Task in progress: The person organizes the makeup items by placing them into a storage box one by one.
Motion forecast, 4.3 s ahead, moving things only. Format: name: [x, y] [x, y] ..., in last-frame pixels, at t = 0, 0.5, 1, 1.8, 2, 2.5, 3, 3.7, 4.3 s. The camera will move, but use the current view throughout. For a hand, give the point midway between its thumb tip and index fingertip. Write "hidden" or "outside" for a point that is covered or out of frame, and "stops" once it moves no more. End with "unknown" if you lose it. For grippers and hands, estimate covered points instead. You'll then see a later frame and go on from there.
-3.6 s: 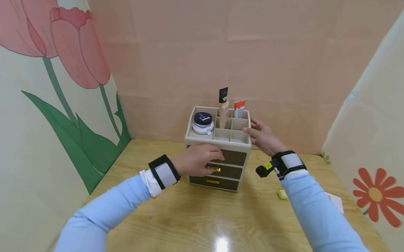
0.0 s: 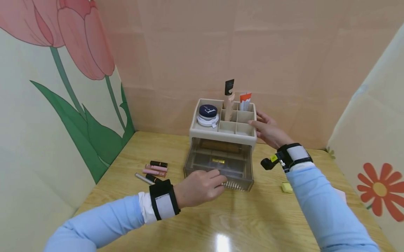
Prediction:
slim silver makeup pen: [145, 179] [145, 179] [145, 179] [145, 179] [145, 179] [151, 180] [152, 182] [153, 179] [172, 142]
left hand: [233, 185] [230, 185] [201, 160] [161, 179] [160, 183] [161, 184] [162, 185] [162, 181] [177, 147]

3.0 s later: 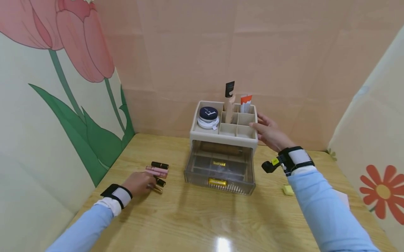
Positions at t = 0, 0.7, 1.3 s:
slim silver makeup pen: [152, 188] [154, 185] [173, 150]
left hand: [163, 188] [162, 184] [177, 150]

